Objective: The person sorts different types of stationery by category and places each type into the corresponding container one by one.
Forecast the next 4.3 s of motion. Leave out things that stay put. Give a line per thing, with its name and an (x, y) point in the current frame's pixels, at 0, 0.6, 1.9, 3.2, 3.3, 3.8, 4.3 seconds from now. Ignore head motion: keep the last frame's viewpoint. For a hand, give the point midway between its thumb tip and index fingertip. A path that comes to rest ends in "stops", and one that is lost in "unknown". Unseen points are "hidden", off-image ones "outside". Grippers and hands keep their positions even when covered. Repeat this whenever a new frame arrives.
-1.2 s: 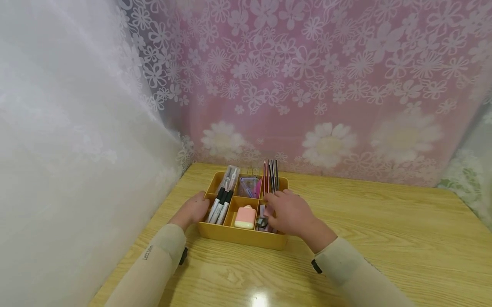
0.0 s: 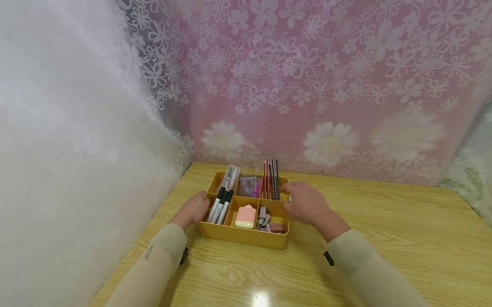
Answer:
beige eraser: (294, 212) (294, 212) (299, 204) (268, 220) stops
right hand: (288, 196) (298, 204) (305, 205) (276, 208) (278, 207) (288, 197) (299, 195)

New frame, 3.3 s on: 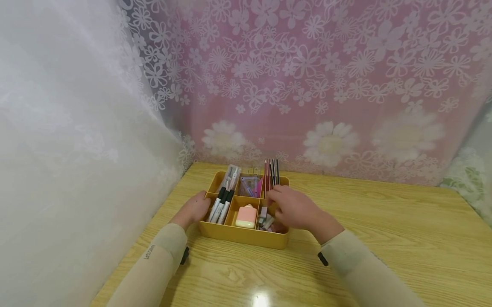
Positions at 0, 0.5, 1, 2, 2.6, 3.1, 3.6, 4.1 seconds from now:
light gray eraser: (295, 197) (295, 197) (295, 197) hidden hidden (298, 223) (289, 203) hidden
right hand: (278, 207) (289, 197) (299, 195) (297, 206) (300, 210) (303, 222) (293, 206) unknown

